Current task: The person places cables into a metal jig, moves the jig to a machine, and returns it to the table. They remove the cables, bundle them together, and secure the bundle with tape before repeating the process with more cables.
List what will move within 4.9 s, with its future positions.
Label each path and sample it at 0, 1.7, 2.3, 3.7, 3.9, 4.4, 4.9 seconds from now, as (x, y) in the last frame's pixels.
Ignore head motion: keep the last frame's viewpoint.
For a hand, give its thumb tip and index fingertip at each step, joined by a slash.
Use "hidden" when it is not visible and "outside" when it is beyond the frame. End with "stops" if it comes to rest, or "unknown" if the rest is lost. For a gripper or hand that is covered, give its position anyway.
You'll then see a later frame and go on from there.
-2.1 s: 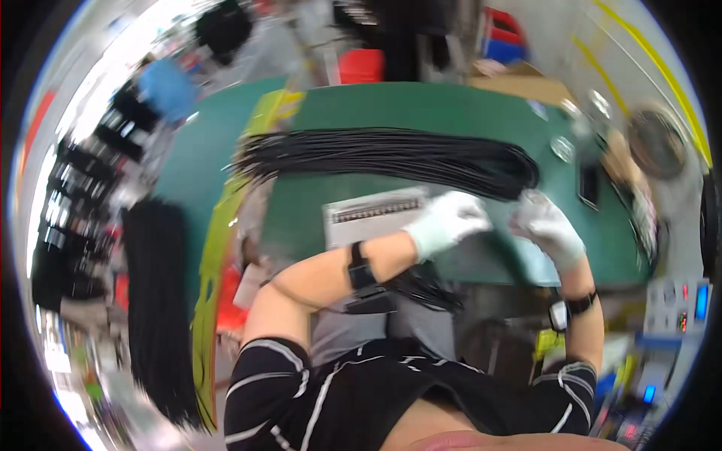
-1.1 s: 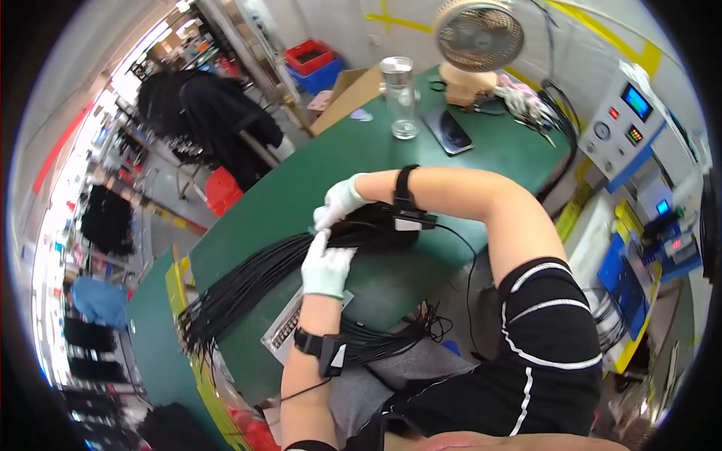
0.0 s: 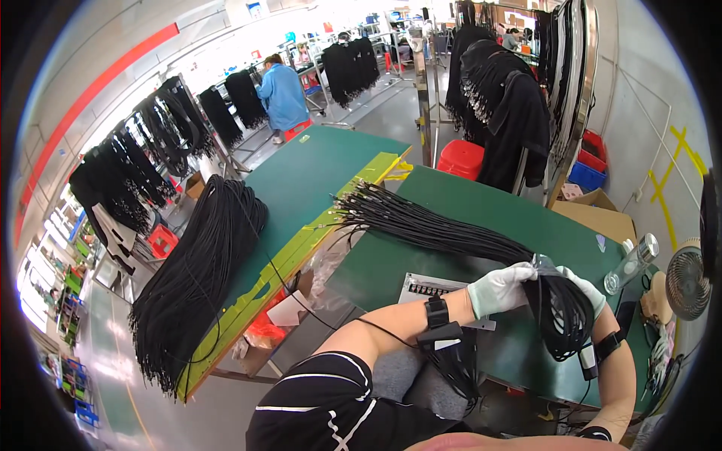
large black cable bundle: (474, 239) (461, 243) (476, 254) (486, 249) (499, 252) (487, 243) (483, 240)
roll of clear tape: hidden hidden (540, 253) (495, 318) (547, 259) (527, 286) (505, 311)
left hand: (528, 270)/(534, 271) (524, 297)/(523, 295) (518, 282)/(523, 278) (521, 257)/(529, 266) (525, 268)/(532, 265) (522, 304)/(530, 286) (522, 300)/(522, 304)
right hand: (566, 268)/(547, 274) (542, 275)/(552, 250) (537, 260)/(550, 246) (512, 325)/(515, 308) (547, 272)/(553, 264) (540, 279)/(536, 274) (526, 288)/(537, 262)

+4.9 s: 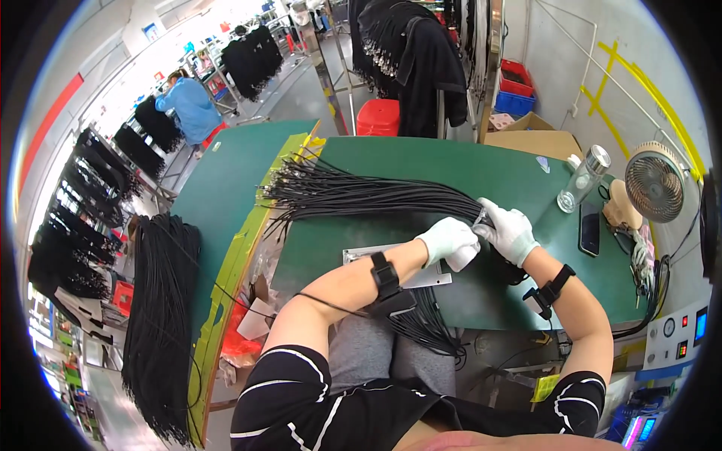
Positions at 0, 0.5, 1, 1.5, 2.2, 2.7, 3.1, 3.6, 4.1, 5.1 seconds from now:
large black cable bundle: (406, 196) (395, 197) (395, 197) (368, 196) (344, 228) (220, 146) (246, 167) stops
roll of clear tape: (460, 257) (471, 229) (545, 256) (596, 277) stops
green table with yellow-taped edge: (209, 225) (209, 225) (209, 225) (209, 225) (209, 225) (209, 225) (209, 225) (212, 281) (212, 262) (196, 300)
left hand: (473, 242)/(474, 247) (469, 225)/(478, 215) (390, 213)/(399, 204) (354, 233)/(365, 229) (265, 183)/(294, 170) (200, 159)/(218, 151) (227, 339)/(246, 332) (204, 379)/(216, 368) (210, 378)/(216, 365) (197, 412)/(200, 399)
right hand: (473, 230)/(477, 200) (483, 232)/(474, 200) (599, 277)/(607, 254) (481, 228)/(491, 208) (481, 310)/(474, 260) (291, 150)/(290, 131) (276, 245)/(280, 230) (269, 225)/(272, 226) (272, 214)/(279, 216) (221, 333)/(222, 334)

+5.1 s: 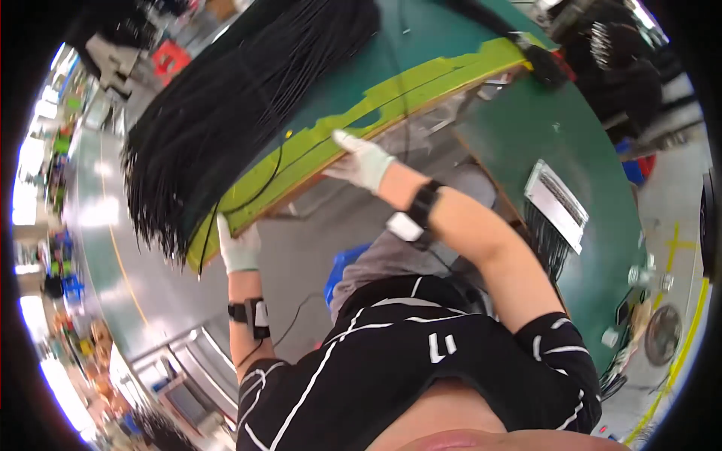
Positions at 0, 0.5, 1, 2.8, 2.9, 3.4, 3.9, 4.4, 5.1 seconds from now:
hinged metal jig: (556, 205) (556, 205) (556, 205) (585, 244) (578, 242) (560, 239) stops
small bunch of black cables: (547, 242) (547, 242) (547, 242) (547, 242) (547, 242) (538, 257) (535, 255) (561, 276) (550, 273)
green table with yellow-taped edge: (327, 79) (357, 76) (421, 38) stops
left hand: (218, 215)/(230, 198) (230, 244)/(244, 229) (285, 234)/(318, 230) (537, 139)/(540, 124) (501, 123)/(504, 112) (509, 204)/(535, 173) (507, 203)/(534, 175) (507, 209)/(536, 177) (507, 210)/(537, 179)
right hand: (336, 133)/(327, 134) (348, 155)/(343, 156) (362, 177)/(355, 179) (558, 290)/(562, 265) (544, 304)/(540, 294) (513, 260)/(519, 235) (508, 251)/(511, 237) (542, 262)/(531, 252) (530, 267)/(520, 257)

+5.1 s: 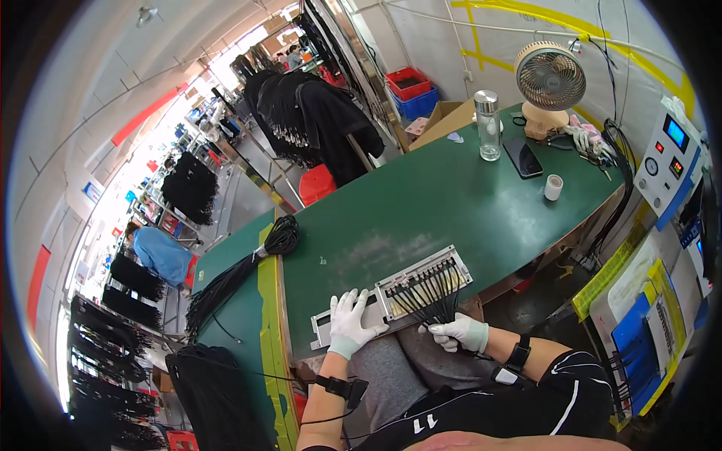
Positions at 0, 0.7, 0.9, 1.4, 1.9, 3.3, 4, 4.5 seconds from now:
hinged metal jig: (421, 284) (421, 284) (421, 284) (421, 284) (421, 284) (422, 288) (413, 283) (406, 297)
small bunch of black cables: (438, 313) (471, 324) (489, 332) (451, 330) (399, 332) (371, 206) stops
left hand: (384, 327)/(364, 292) (381, 327)/(361, 292) (381, 328)/(361, 292) (445, 362)/(449, 306) (389, 313)/(420, 322) (318, 287)/(325, 293) (332, 280)/(331, 274) (346, 268)/(347, 265)
right hand: (430, 329)/(422, 332) (478, 346)/(466, 351) (501, 350)/(490, 355) (453, 351)/(446, 356) (431, 369)/(430, 361) (421, 273)/(413, 242) (423, 286)/(416, 264) (354, 406)/(337, 395)

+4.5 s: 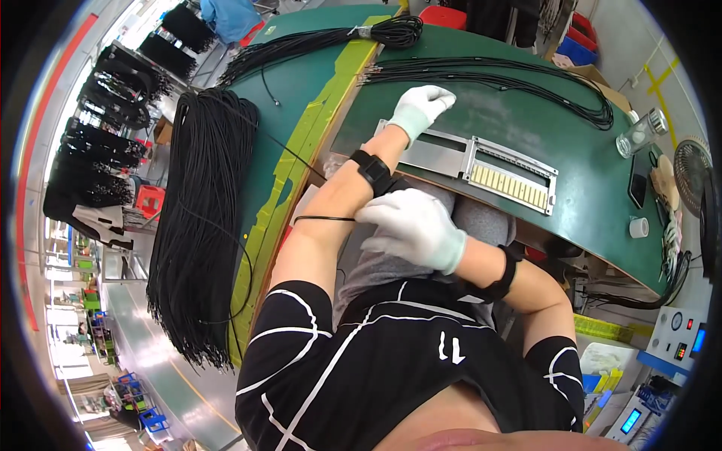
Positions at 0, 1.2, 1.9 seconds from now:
left hand: (447, 100)/(447, 98) (451, 150)/(449, 146) (345, 170)/(347, 167)
right hand: (373, 239)/(367, 216) (295, 184)/(285, 173) (346, 206)/(340, 195)

